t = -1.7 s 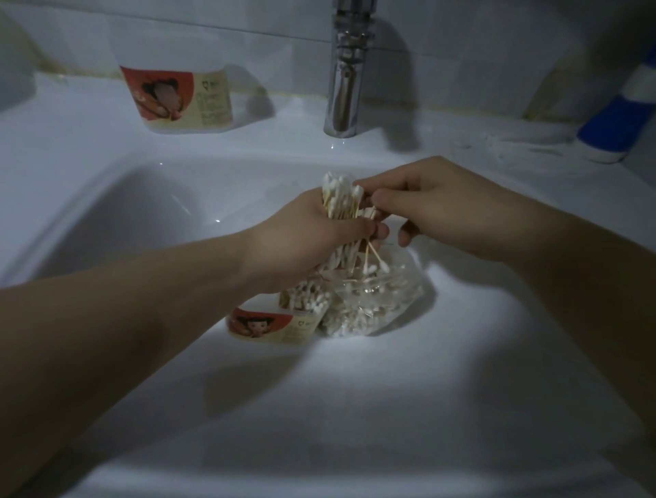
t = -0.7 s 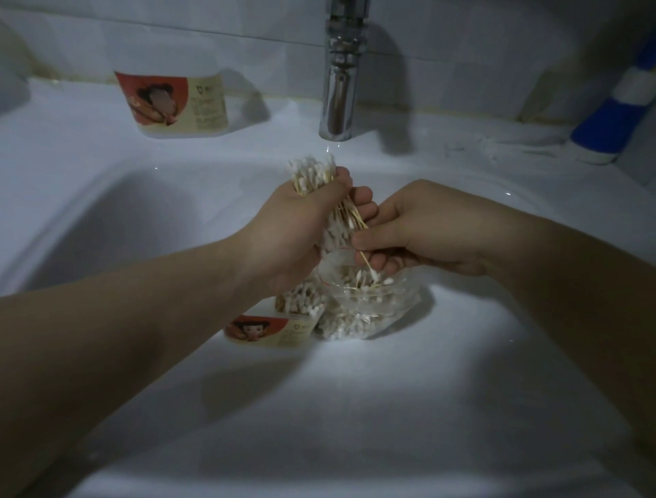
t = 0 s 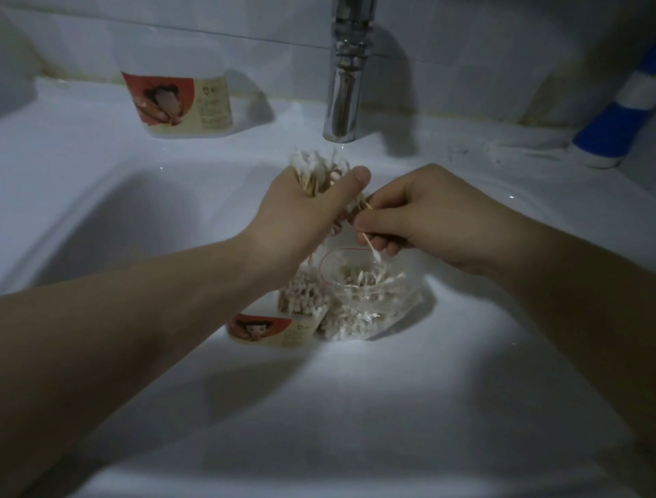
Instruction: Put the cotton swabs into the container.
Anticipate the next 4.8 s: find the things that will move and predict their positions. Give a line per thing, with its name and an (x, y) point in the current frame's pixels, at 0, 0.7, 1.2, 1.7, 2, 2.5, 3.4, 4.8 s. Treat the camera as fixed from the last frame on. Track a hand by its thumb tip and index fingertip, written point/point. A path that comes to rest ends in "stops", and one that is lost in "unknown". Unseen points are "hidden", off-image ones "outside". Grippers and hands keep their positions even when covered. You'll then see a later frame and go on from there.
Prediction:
bunch of cotton swabs: (320, 191) (325, 206) (311, 189) (312, 192) (310, 189) (330, 199) (334, 219) (339, 220)
left hand: (363, 169)/(358, 206) (348, 171)/(364, 198) (336, 155)/(343, 188) (325, 154)/(333, 178) (322, 154)/(326, 174) (359, 187)/(363, 211) (355, 201)/(375, 208) (369, 215)/(388, 212)
right hand: (355, 220)/(362, 238) (366, 191)/(356, 178) (330, 210)/(351, 214) (325, 259)/(343, 268) (332, 262)/(340, 268) (332, 244)/(363, 253) (325, 300)/(314, 167) (330, 292)/(311, 161)

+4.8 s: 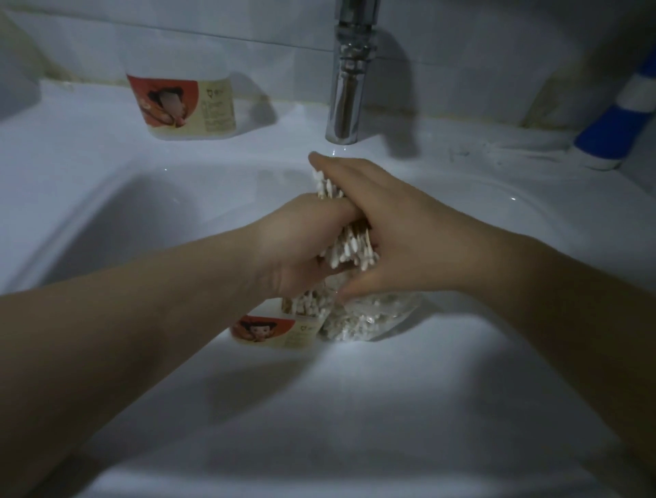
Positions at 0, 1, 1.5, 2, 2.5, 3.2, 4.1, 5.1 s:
bunch of cotton swabs: (342, 221) (318, 200) (330, 210) (350, 220) (322, 201) (323, 193) (344, 219) (340, 216)
left hand: (373, 216)/(391, 213) (347, 178)/(341, 192) (360, 195)/(360, 208) (383, 207)/(398, 221) (354, 199)/(347, 194) (351, 186)/(358, 196) (372, 224)/(387, 225) (372, 221)/(382, 228)
right hand: (334, 292)/(314, 163) (356, 281)/(354, 274) (362, 262)/(360, 261) (378, 210)/(375, 198) (376, 258)/(355, 257) (362, 263)/(354, 260) (377, 222)/(366, 210) (381, 217)/(344, 153)

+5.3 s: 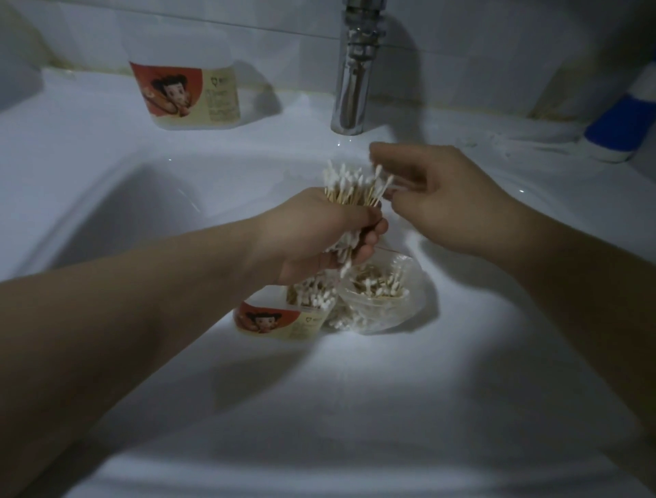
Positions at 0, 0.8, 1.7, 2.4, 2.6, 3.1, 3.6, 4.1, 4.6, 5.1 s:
bunch of cotton swabs: (351, 211) (344, 203) (339, 205) (342, 200) (345, 201) (335, 191) (350, 206) (353, 202) (330, 180) (334, 189)
clear plastic bag of cotton swabs: (377, 292) (377, 292) (377, 292) (372, 302) (368, 301) (370, 288) (377, 294) stops
left hand: (377, 216)/(384, 221) (378, 200)/(389, 201) (376, 210)/(391, 204) (382, 200)/(377, 203) (383, 201)/(379, 204) (372, 187)/(367, 190) (386, 222)/(389, 212) (381, 221)/(388, 210) (358, 177)/(362, 180) (377, 182)/(382, 190)
right hand: (393, 196)/(364, 149) (337, 257)/(347, 143) (344, 260)/(344, 144) (355, 279)/(371, 290) (344, 274)/(373, 271) (367, 227)/(363, 238) (383, 183)/(379, 192) (387, 172)/(373, 171) (366, 242)/(381, 259) (359, 216)/(352, 202)

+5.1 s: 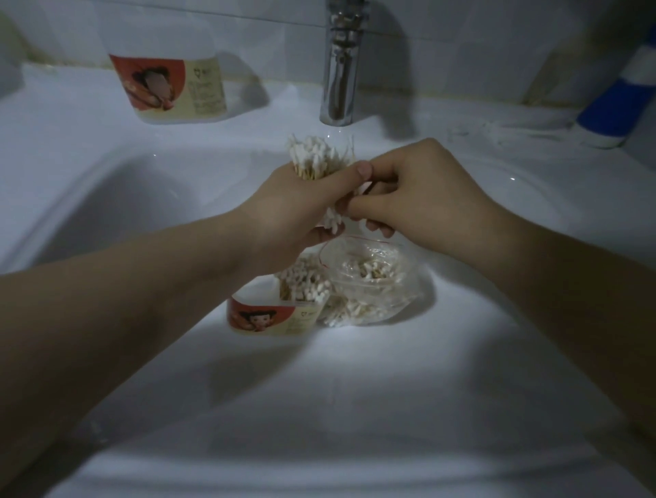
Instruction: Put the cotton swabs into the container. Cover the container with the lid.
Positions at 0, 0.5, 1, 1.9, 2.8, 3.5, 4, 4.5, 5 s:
bunch of cotton swabs: (322, 181) (342, 177) (356, 194) (362, 181) (280, 239) (264, 271) (267, 276) (250, 286) (256, 289)
lidded plastic container with orange cartoon label: (278, 301) (278, 301) (278, 301) (278, 301) (262, 296) (266, 297) (277, 300) (268, 280) (271, 283)
left hand: (366, 173)/(371, 180) (354, 201)/(365, 195) (367, 235)/(322, 124) (334, 104)/(357, 141) (238, 213)/(238, 202) (249, 239)/(256, 209) (248, 246)/(258, 210) (236, 229)/(253, 200) (242, 224)/(250, 198)
right hand: (348, 208)/(340, 193) (354, 206)/(329, 142) (346, 153)/(348, 172) (377, 127)/(371, 156) (280, 197)/(295, 221) (252, 231)/(264, 234) (255, 233)/(273, 239) (215, 325)/(246, 233) (232, 321)/(242, 234)

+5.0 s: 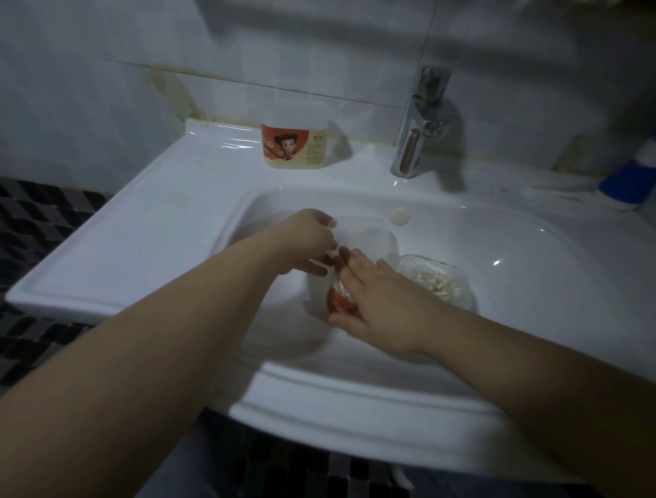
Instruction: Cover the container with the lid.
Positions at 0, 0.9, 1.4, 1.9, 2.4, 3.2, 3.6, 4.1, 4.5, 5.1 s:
left hand: (334, 244)/(337, 226) (310, 255)/(332, 259) (354, 298)/(350, 272) (357, 266)/(352, 249) (386, 285)/(358, 238) (395, 276)/(365, 246) (383, 283)/(351, 240) (384, 257)/(357, 220) (356, 276)/(351, 272) (355, 302)/(343, 273)
right hand: (329, 312)/(335, 252) (378, 298)/(376, 260) (378, 310)/(379, 271) (379, 284)/(374, 258) (376, 261)/(373, 253) (380, 246)/(373, 252) (380, 248)/(378, 257) (379, 254)/(372, 259) (382, 304)/(364, 260) (374, 310)/(383, 276)

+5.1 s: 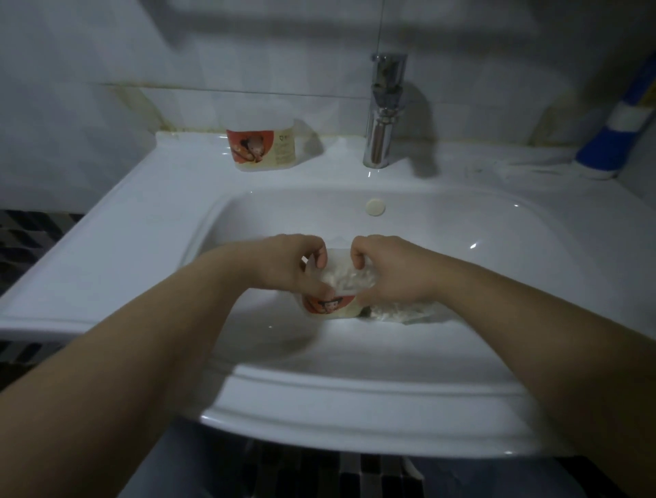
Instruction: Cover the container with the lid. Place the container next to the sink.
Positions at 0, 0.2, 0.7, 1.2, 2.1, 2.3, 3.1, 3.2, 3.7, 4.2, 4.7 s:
lidded plastic container with orange cartoon label: (336, 286) (333, 271) (285, 171) (166, 148) (161, 141) stops
lidded plastic container with orange cartoon label: (260, 140) (260, 140) (260, 140) (260, 140) (260, 140) (258, 134) (353, 209) (365, 212) (374, 236) (352, 248) (330, 275)
left hand: (332, 297)/(318, 268) (325, 285)/(317, 249) (268, 173)/(242, 105) (138, 148)/(127, 113) (199, 164)/(194, 142) (236, 164)/(222, 123) (357, 222)/(332, 171) (369, 230)/(344, 178) (378, 270)/(341, 153) (355, 274)/(341, 211) (327, 295)/(312, 236)
right hand: (353, 303)/(359, 269) (345, 284)/(354, 251) (299, 181)/(317, 151) (162, 147)/(169, 118) (283, 110)/(269, 94) (283, 135)/(293, 101) (359, 186)/(367, 158) (373, 186)/(379, 164) (421, 147)/(388, 198) (397, 180)/(381, 221) (410, 249)/(395, 255)

